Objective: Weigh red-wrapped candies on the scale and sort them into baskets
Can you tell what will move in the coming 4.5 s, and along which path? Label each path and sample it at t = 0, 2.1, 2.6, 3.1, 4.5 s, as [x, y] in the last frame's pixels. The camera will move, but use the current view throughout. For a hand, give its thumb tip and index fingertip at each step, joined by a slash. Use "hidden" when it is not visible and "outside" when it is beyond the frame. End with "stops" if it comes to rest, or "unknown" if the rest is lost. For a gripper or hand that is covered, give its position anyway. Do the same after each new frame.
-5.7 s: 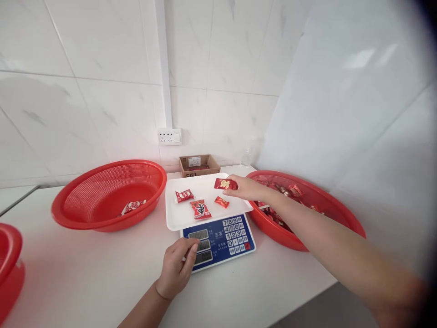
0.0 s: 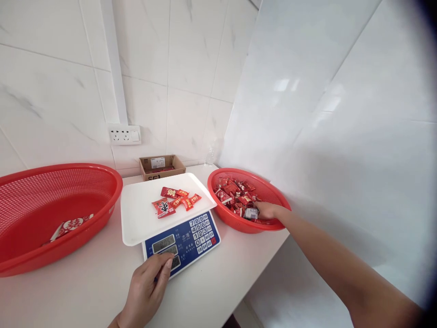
dark red candy with yellow label: [169, 192] [169, 192] [169, 192] [169, 192] [164, 177]
right hand: [260, 219]/[254, 213] [182, 205]/[174, 201] [229, 200]/[227, 193] [243, 209]/[242, 207] [242, 210]/[240, 208]

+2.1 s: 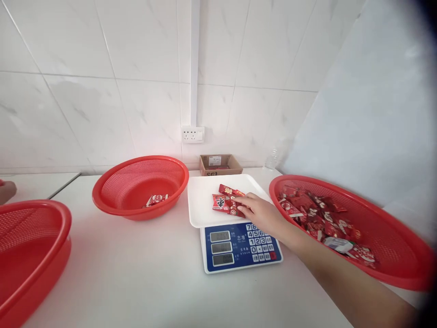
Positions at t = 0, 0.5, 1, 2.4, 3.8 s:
dark red candy with yellow label: [226, 190] [226, 190] [226, 190] [223, 173] hidden
right hand: [240, 204]/[231, 198] [302, 213]/[297, 204] [322, 230]/[320, 227] [322, 231]/[315, 227] [324, 232]/[314, 228]

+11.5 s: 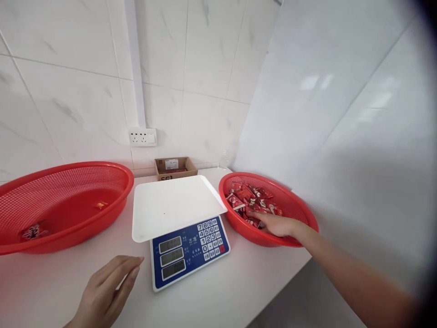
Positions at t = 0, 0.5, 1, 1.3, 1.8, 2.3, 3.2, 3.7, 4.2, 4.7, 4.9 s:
red and white candy packet: hidden [252, 195] [227, 172] [183, 199] [181, 203] stops
red candy packet with white edges: hidden hidden hidden hidden hidden hidden [224, 186] [201, 200] [198, 204] stops
red candy packet with pale label: hidden hidden hidden hidden hidden hidden [228, 164] [206, 176] [204, 180] [254, 178] [258, 195]
left hand: [135, 272]/[144, 266] [132, 267]/[137, 259] [131, 264]/[139, 260] [129, 264]/[138, 262] [131, 262]/[137, 257] [133, 261]/[137, 256] [132, 258]/[139, 257] [133, 257]/[140, 259] [134, 258]/[141, 260] [135, 259]/[140, 256] [136, 259]/[138, 256]
right hand: [263, 231]/[246, 215] [261, 200]/[259, 200] [235, 175]/[234, 177] [189, 193]/[191, 198] [235, 179]/[232, 181] unknown

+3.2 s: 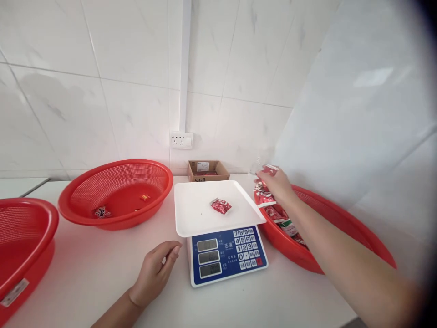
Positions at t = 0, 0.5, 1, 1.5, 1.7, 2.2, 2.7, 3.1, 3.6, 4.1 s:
red candy packet with white edges: [264, 194] [237, 205] [235, 208] [234, 209] [234, 209] [234, 209] [234, 209] [234, 209] hidden hidden
red candy packet with pale label: [270, 170] [244, 181] [242, 185] [301, 190] [304, 209] hidden hidden hidden hidden hidden
orange-red candy with gold print: hidden hidden hidden hidden hidden hidden hidden [313, 198] [219, 210] [216, 220]
right hand: [257, 173]/[262, 167] [237, 175]/[242, 172] [231, 185]/[237, 178] [287, 188]/[287, 188] [300, 194]/[294, 198] [310, 236]/[302, 221] [304, 229]/[306, 222] [299, 199]/[300, 194] [217, 215]/[213, 203] [227, 216]/[215, 202]

